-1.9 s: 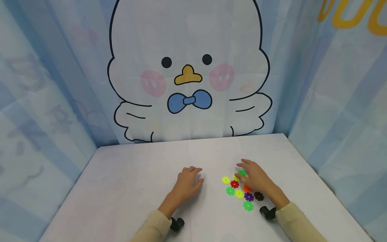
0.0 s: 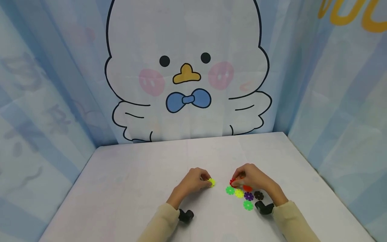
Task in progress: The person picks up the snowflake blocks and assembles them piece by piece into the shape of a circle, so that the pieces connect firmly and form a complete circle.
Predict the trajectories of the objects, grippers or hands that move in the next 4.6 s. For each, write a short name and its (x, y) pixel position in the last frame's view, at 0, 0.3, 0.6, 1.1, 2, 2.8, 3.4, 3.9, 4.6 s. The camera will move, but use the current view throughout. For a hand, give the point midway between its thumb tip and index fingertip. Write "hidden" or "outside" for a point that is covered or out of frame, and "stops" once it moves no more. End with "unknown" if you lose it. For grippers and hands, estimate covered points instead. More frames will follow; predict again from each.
yellow snowflake block: (212, 182) (206, 182) (201, 180) (198, 180) (197, 180) (198, 180) (198, 180) (197, 176) (196, 177)
red snowflake block: (232, 182) (224, 178) (214, 180) (206, 180) (204, 181) (204, 181) (204, 182) (203, 179) (201, 181)
left hand: (212, 182) (206, 183) (201, 181) (197, 180) (197, 180) (198, 180) (199, 180) stops
right hand: (232, 182) (226, 178) (216, 179) (208, 178) stops

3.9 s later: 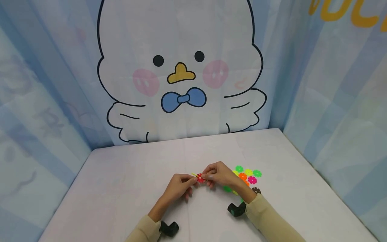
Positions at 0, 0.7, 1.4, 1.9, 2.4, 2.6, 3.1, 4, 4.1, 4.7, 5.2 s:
green snowflake block: (239, 169) (239, 169) (239, 169) (239, 168) (239, 167) (239, 168) (239, 167) (235, 167) (232, 167) (217, 173) (206, 178)
right hand: (203, 176) (205, 176) (236, 165) (239, 167) (239, 167) (239, 167) (239, 167) (236, 164) (234, 164) (219, 170) (209, 176)

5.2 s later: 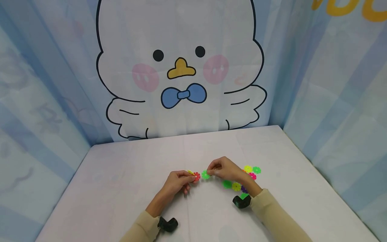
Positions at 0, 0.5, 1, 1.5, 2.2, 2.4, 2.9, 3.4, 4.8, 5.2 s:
right hand: (209, 172) (207, 173) (205, 172) (205, 175) (205, 176) (205, 175) (205, 176) (204, 176) (234, 165) (234, 170)

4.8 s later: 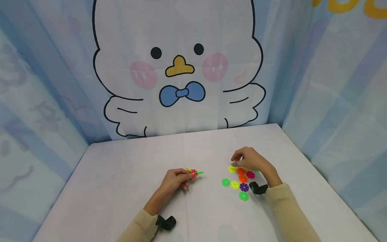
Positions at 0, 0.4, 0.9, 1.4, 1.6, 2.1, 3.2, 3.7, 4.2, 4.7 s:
yellow snowflake block: (233, 169) (232, 169) (232, 169) (232, 168) (232, 168) (231, 170) (213, 169) (207, 173) stops
right hand: (232, 163) (232, 169) (232, 169) (233, 169) (233, 169) (232, 168) (215, 168) (209, 171) stops

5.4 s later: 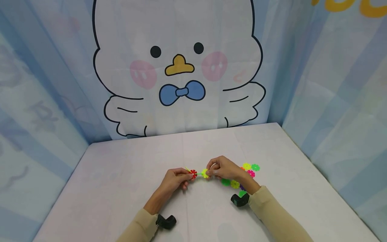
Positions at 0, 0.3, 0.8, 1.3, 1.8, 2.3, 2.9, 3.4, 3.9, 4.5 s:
yellow snowflake block: (187, 170) (188, 171) (187, 168) (189, 164) (191, 161) stops
red snowflake block: (193, 174) (193, 175) (192, 172) (192, 170) (191, 167) stops
yellow snowflake block: (206, 173) (205, 174) (203, 173) (202, 176) (199, 177) stops
right hand: (208, 172) (207, 172) (207, 172) (205, 173) (203, 174) (204, 174) (224, 175) (226, 181) stops

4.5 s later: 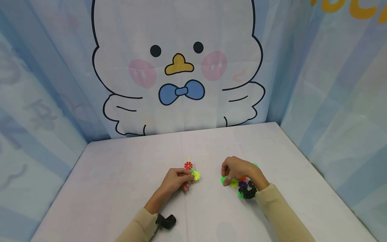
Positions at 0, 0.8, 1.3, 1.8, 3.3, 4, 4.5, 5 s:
green snowflake block: (224, 180) (225, 179) (218, 174) (206, 173) (198, 170) stops
right hand: (225, 180) (225, 177) (220, 172) (210, 172) (202, 172) (201, 172) (202, 171) (205, 171)

